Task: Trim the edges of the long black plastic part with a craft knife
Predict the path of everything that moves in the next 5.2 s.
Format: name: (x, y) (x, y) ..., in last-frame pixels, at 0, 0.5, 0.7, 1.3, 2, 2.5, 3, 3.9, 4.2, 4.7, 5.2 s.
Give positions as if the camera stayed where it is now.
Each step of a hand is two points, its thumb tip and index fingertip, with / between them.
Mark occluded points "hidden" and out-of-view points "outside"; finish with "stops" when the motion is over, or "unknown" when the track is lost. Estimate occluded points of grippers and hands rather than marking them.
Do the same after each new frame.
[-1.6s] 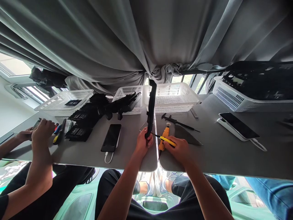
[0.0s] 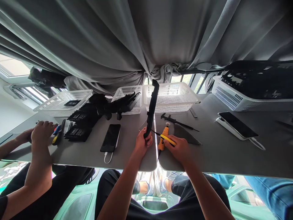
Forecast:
long black plastic part: (152, 108) (152, 108) (152, 108) (153, 108) (151, 108) (152, 108) (152, 108) (155, 109) (155, 110) (153, 113) (153, 115)
left hand: (149, 129)/(146, 133) (149, 129)/(146, 133) (149, 129)/(147, 133) (149, 129)/(146, 133) (150, 129)/(149, 133) (151, 129)/(149, 134) (151, 129)/(149, 133) (151, 130)/(152, 129) (153, 132)/(154, 129) (152, 129)/(155, 133) (156, 132)/(154, 133)

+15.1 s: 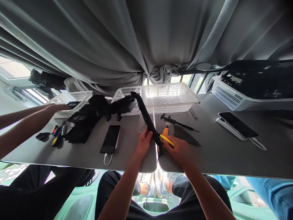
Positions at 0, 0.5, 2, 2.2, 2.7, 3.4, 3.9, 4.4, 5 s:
long black plastic part: (148, 121) (149, 121) (150, 122) (152, 123) (153, 124) (153, 127) (153, 130) (153, 132) (153, 134)
yellow craft knife: (166, 139) (165, 139) (166, 136) (165, 136) (167, 137) (169, 135) (169, 134) (169, 135) (167, 135)
right hand: (165, 140)/(163, 138) (164, 140)/(162, 139) (166, 137)/(164, 135) (166, 138)/(162, 134) (167, 137)/(164, 135) (168, 136)/(167, 133) (169, 135)/(167, 133) (169, 135)/(167, 133) (167, 137)/(166, 134)

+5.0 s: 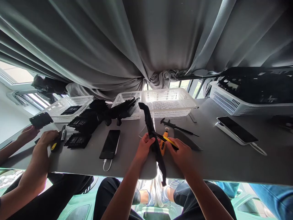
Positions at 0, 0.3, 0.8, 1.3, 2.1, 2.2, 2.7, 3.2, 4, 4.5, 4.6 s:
long black plastic part: (153, 139) (155, 140) (154, 141) (153, 142) (151, 144) (151, 144) (151, 144) (153, 149) (153, 153) stops
left hand: (157, 137)/(154, 137) (159, 138)/(155, 137) (157, 139)/(155, 136) (155, 136)/(154, 136) (154, 136)/(152, 135) (154, 136)/(152, 136) (153, 136)/(152, 136) (157, 138)/(155, 135) (159, 138)/(156, 138) (161, 140)/(160, 138) (161, 140)/(160, 138)

